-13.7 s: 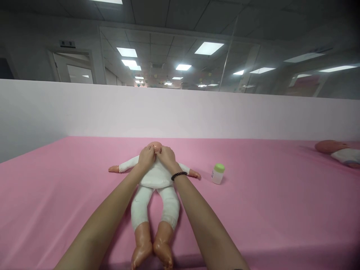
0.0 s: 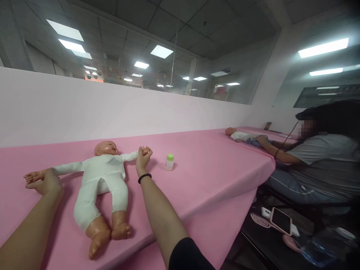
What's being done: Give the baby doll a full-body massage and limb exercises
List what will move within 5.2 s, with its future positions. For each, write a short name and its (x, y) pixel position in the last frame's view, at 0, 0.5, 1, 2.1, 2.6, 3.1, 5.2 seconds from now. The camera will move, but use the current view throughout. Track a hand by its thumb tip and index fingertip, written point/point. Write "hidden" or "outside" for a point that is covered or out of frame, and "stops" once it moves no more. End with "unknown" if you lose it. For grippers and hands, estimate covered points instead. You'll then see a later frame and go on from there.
left hand: (57, 170)/(34, 177) (52, 173)/(36, 177) (46, 174)/(43, 174) unknown
right hand: (141, 148)/(147, 148) (132, 151)/(129, 149) (119, 159)/(116, 155) (118, 159)/(117, 153) (119, 161)/(117, 154) stops

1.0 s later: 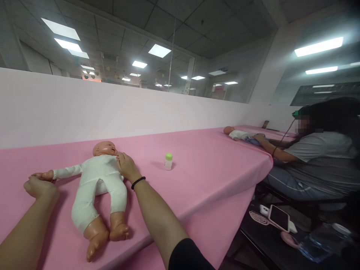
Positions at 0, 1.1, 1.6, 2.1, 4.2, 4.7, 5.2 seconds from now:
right hand: (117, 159)/(115, 156) (117, 160)/(115, 154) (117, 161)/(116, 155) (117, 161)/(116, 155) (119, 160)/(118, 156) (131, 153)/(131, 151) (143, 152)/(146, 152)

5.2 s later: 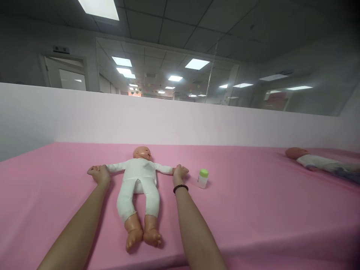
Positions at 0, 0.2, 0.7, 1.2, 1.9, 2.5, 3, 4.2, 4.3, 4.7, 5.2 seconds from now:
baby doll in white onesie: (139, 175) (140, 175) (139, 176) (139, 176) (142, 179) (142, 184) stops
left hand: (105, 168)/(96, 166) (105, 169)/(92, 166) (109, 166)/(107, 162) (130, 169)/(132, 162) (142, 147)/(138, 142) (139, 150)/(139, 149) (136, 151)/(136, 147) (140, 151)/(142, 148) stops
right hand: (175, 161)/(178, 162) (176, 162)/(180, 163) (173, 163)/(177, 163) (149, 166)/(149, 163) (157, 150)/(153, 153) (151, 150)/(148, 150) (149, 150)/(147, 147) (146, 151)/(145, 148) stops

